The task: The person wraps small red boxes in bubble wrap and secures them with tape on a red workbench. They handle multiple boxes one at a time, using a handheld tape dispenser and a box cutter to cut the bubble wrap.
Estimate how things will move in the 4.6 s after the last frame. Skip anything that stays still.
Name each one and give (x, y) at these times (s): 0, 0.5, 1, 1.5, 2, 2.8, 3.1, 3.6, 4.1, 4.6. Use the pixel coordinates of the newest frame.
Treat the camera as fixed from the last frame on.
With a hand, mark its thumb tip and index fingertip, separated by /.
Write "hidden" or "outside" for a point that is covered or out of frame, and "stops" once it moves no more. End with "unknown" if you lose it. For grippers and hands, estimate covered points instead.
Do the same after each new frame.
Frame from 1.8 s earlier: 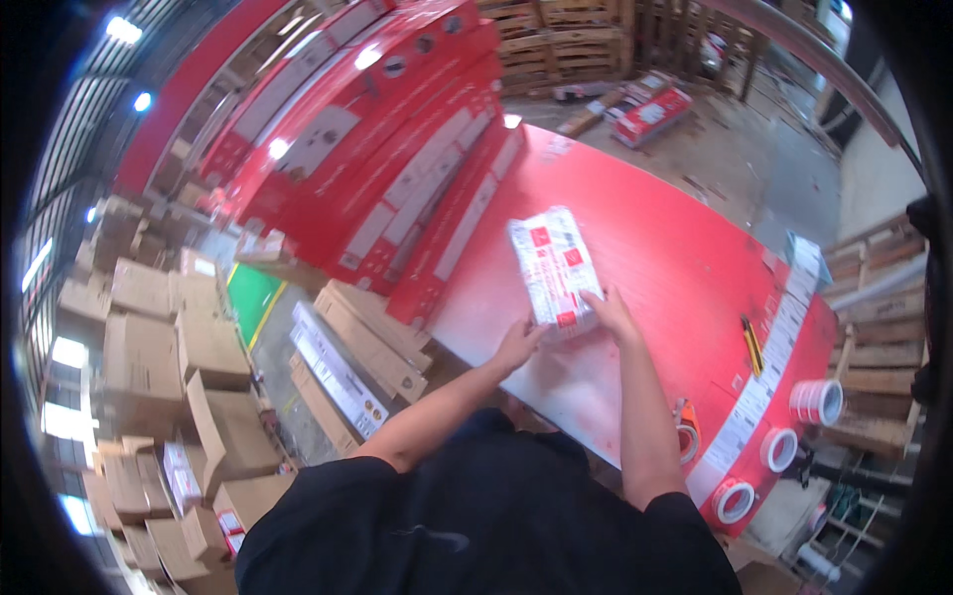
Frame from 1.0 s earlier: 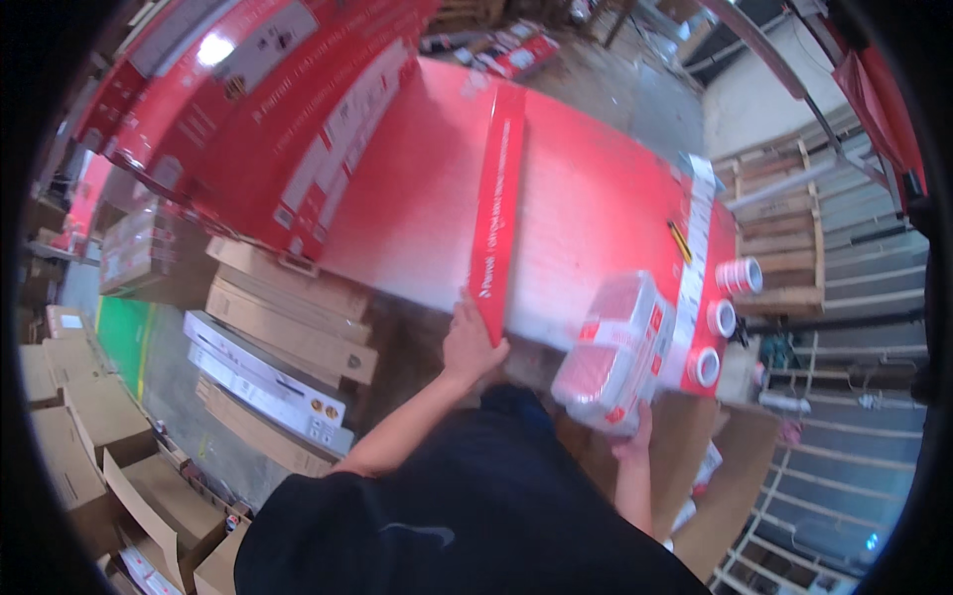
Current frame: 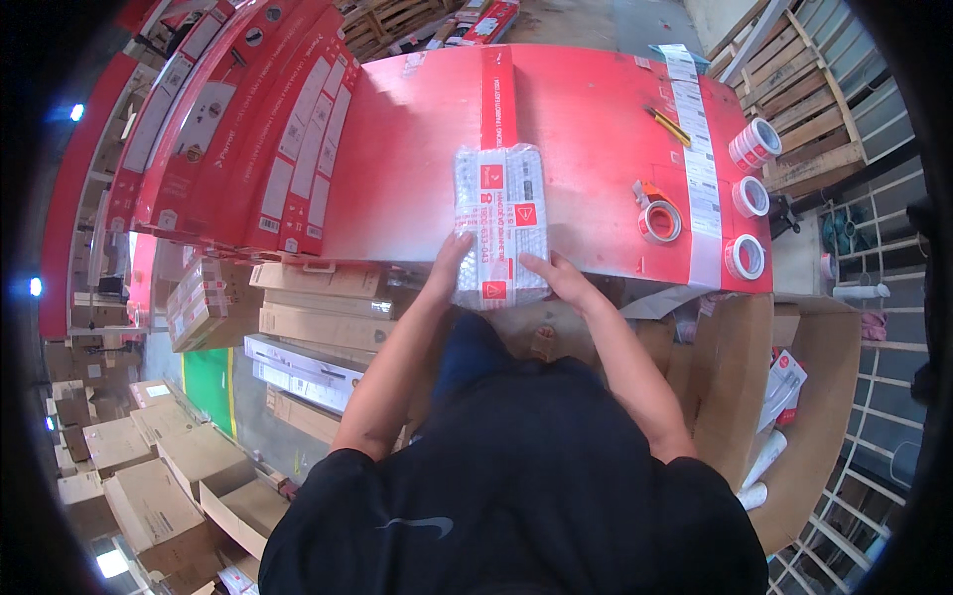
bubble-wrapped package: (500, 226) (497, 235) (525, 268) (526, 263) (535, 269) (539, 257) stops
long red Parroti box: (497, 119) (497, 119) (523, 144) stops
orange tape dispenser: (657, 216) (657, 216) (657, 216) (657, 216) (657, 216) (598, 296) (567, 343) (547, 351) (670, 303) (643, 313)
left hand: (465, 234)/(479, 228) (466, 249)/(481, 243) (492, 284)/(500, 268) (486, 274)/(498, 267) (498, 282)/(505, 269) (457, 296)/(520, 303) (492, 338)/(531, 345) (481, 351)/(505, 363) (345, 343)/(352, 347) (567, 328)/(571, 330)
right hand: (520, 255)/(520, 253) (553, 263)/(518, 272) (593, 274)/(595, 273) (551, 271)/(562, 226) (565, 274)/(573, 247) (629, 296)/(620, 260) (601, 343)/(572, 315) (579, 354)/(551, 331) (699, 312)/(677, 276) (649, 321)/(635, 289)

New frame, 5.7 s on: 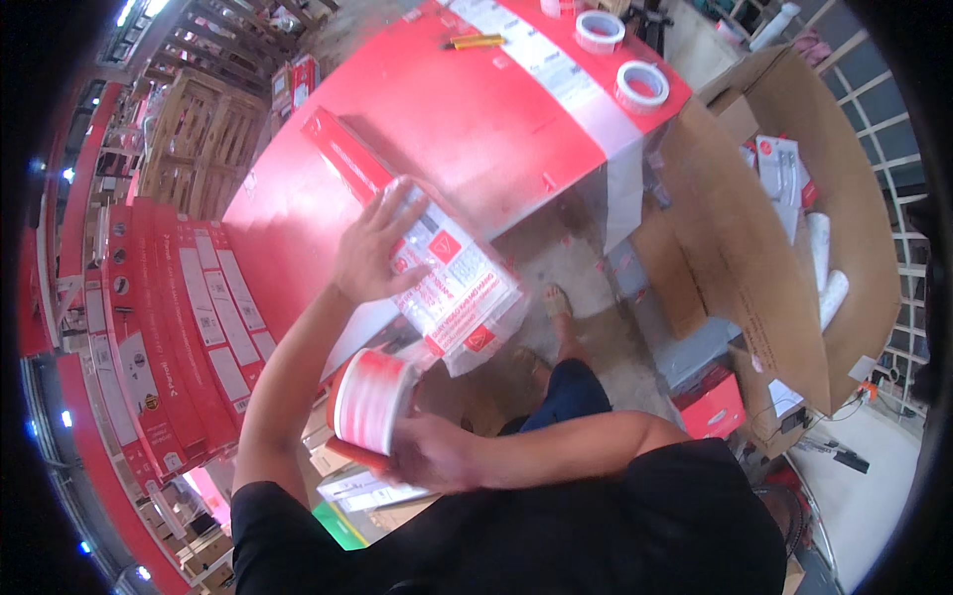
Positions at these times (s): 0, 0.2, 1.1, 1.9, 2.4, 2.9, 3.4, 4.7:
bubble-wrapped package: (447, 280) (444, 278) (451, 268) (443, 284) (543, 355) (549, 351) stops
long red Parroti box: (357, 164) (358, 167) (363, 182) (366, 179) (450, 232) (461, 226) stops
orange tape dispenser: (372, 409) (552, 233) (535, 283) (529, 265) (640, 323) (678, 274) (555, 383) hidden
left hand: (424, 269)/(423, 198) (424, 275)/(425, 200) (414, 304)/(406, 227) (416, 343)/(442, 322) (542, 411)/(534, 378) (498, 421)/(500, 402) (494, 417)/(506, 410) (519, 338)/(507, 320)
right hand: (386, 406)/(360, 409) (563, 233)/(500, 229) (540, 276)/(527, 267) (538, 262)/(509, 271) (617, 322)/(598, 336) (678, 306)/(647, 263) (583, 385)/(529, 362) (565, 289)/(570, 285)

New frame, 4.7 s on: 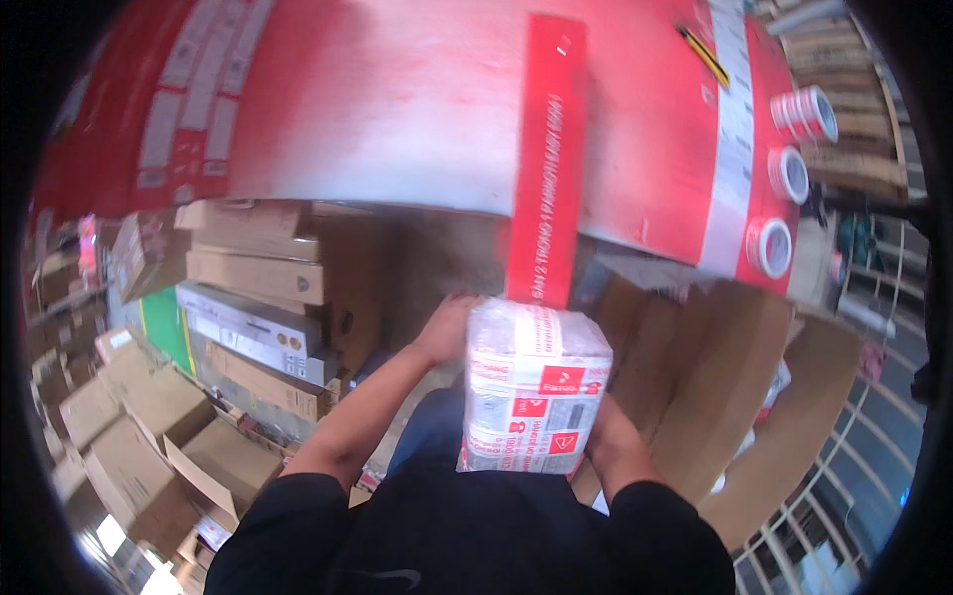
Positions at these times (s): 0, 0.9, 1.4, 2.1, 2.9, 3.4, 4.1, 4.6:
bubble-wrapped package: (533, 390) (533, 390) (533, 390) (545, 391) (458, 374) (436, 349) (436, 251) (402, 122)
long red Parroti box: (546, 186) (515, 131) (440, 201) (447, 137) (552, 182) (534, 163) (528, 55) outside
orange tape dispenser: hidden (445, 322) hidden hidden (596, 317) (570, 327) (610, 253) (622, 180)
left hand: (490, 328)/(493, 300) (442, 317)/(446, 297) (460, 333)/(462, 310) (519, 423)/(497, 356) (423, 405)/(433, 357) (381, 361)/(407, 331) (319, 238)/(390, 205) (335, 90)/(322, 89)
right hand: (550, 303)/(555, 301) (517, 225)/(533, 162) (439, 320)/(459, 302) (414, 373)/(415, 342) (585, 316)/(594, 289) (561, 311)/(558, 304) (604, 253)/(580, 227) (659, 213)/(675, 206)

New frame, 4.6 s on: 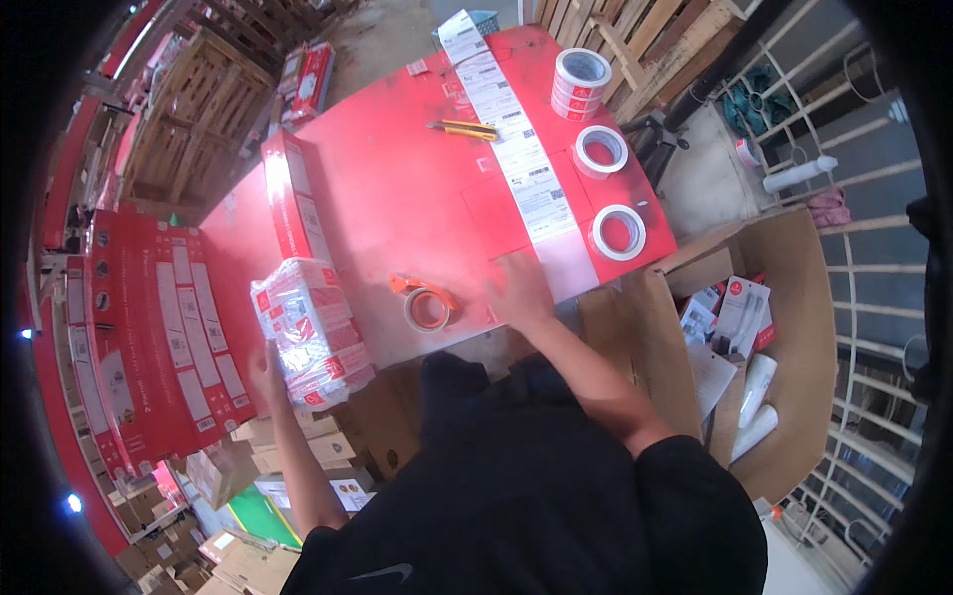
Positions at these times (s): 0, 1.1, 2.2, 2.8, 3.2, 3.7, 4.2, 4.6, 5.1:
bubble-wrapped package: (310, 335) (307, 341) (307, 341) (319, 323) (329, 323) (361, 320) (287, 270) (192, 135) (265, 125)
long red Parroti box: (298, 211) (295, 211) (295, 211) (295, 211) (295, 211) (288, 206) (233, 158) (174, 97) hidden
white shipping label: (545, 208) (538, 248) (551, 254) (288, 337) (290, 320) (296, 328) (225, 257) hidden hidden
long strip of shipping labels: (521, 156) (521, 180) (504, 142) stops
left hand: (264, 343)/(261, 340) (541, 312)/(552, 304) (468, 357)/(465, 332) (261, 387)/(295, 344) (265, 398)/(278, 381) (314, 336)/(317, 315) (226, 283)/(246, 277) (173, 142)/(178, 146) (260, 320)/(242, 308)
right hand: (483, 285)/(498, 266) (544, 304)/(540, 291) (572, 258)/(573, 220) (331, 376)/(277, 338) (336, 396)/(299, 361) (343, 261)/(342, 255) (412, 193)/(424, 156) (405, 196)/(420, 158) (391, 192)/(408, 157)

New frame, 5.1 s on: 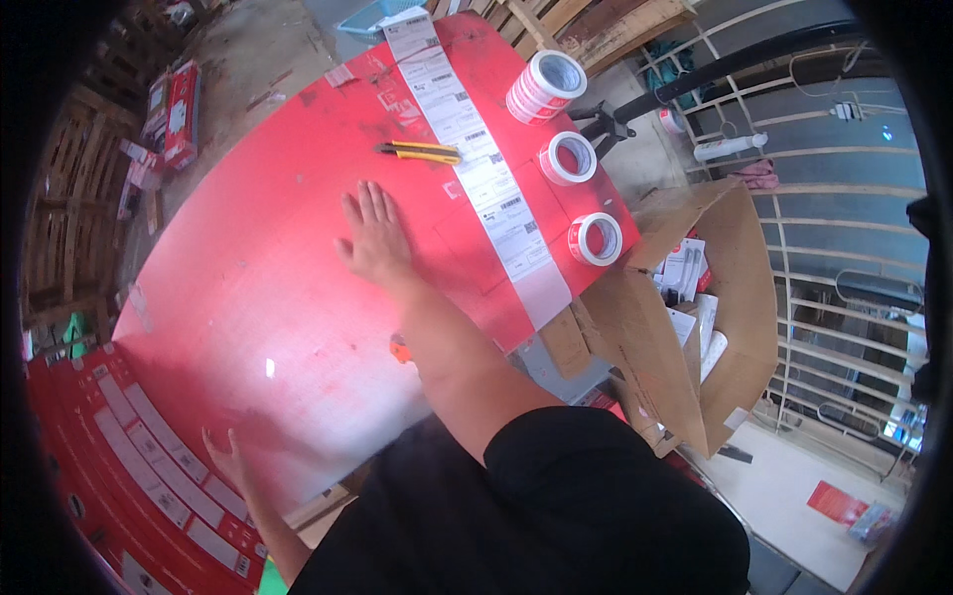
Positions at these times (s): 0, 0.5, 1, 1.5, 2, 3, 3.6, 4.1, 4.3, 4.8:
orange tape dispenser: (401, 350) (401, 350) (425, 363) (371, 219) stops
long red Parroti box: hidden hidden hidden hidden hidden (293, 399) (324, 412) stops
white shipping label: (515, 238) (515, 238) (515, 238) (515, 238) (515, 238) (515, 238) (515, 238) (540, 267) (537, 267) (524, 214)
long strip of shipping labels: (479, 167) (479, 167) (479, 167) (479, 167) (479, 167) (481, 176) (482, 184) (498, 198) (492, 194) (480, 178)
left hand: (231, 426)/(204, 421) (354, 457)/(302, 451) (363, 443)/(313, 442) outside unknown
right hand: (341, 241)/(351, 194) (342, 254)/(351, 215) (431, 346)/(393, 336) (369, 218)/(376, 181) (450, 357)/(454, 323) (543, 306)/(554, 293) (545, 311)/(549, 309) (564, 323)/(564, 314) (561, 323)/(559, 318) (535, 177)/(534, 174)

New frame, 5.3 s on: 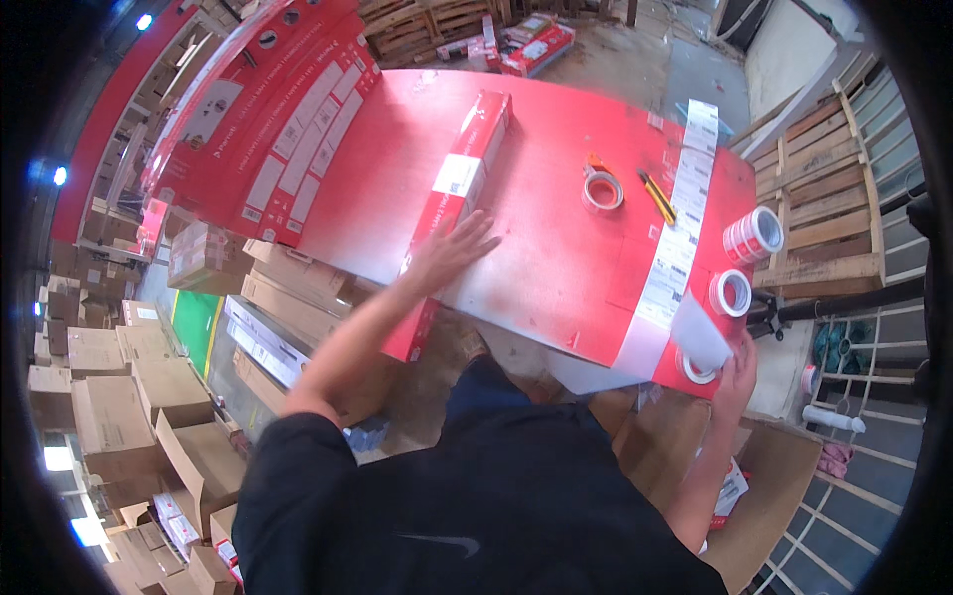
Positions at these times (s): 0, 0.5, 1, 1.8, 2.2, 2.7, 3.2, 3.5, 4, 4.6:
long red Parroti box: (450, 208) (449, 172) (443, 170) (387, 197) (387, 197) (387, 197) (387, 197) (387, 197) (387, 197) (416, 182)
white shipping label: (700, 333) (718, 310) (638, 267) (442, 215) (442, 204) (445, 207) (443, 212) (442, 213) (436, 209) (420, 216)
left hand: (462, 262)/(496, 246) (450, 193)/(464, 137) (378, 242)/(358, 203) (407, 223)/(430, 220) (421, 218)/(423, 213) (425, 221)/(433, 222) (426, 224)/(435, 226) (428, 225)/(433, 225) (425, 234)/(432, 234) (353, 226)/(343, 225)
right hand: (731, 353)/(743, 328) (746, 326)/(768, 300) (646, 252)/(671, 222) (418, 200)/(412, 161) (411, 171)/(420, 170) (414, 178)/(419, 178) (414, 179)/(422, 181) (412, 181)/(421, 180) (436, 237)/(421, 199) (399, 206)/(407, 184)

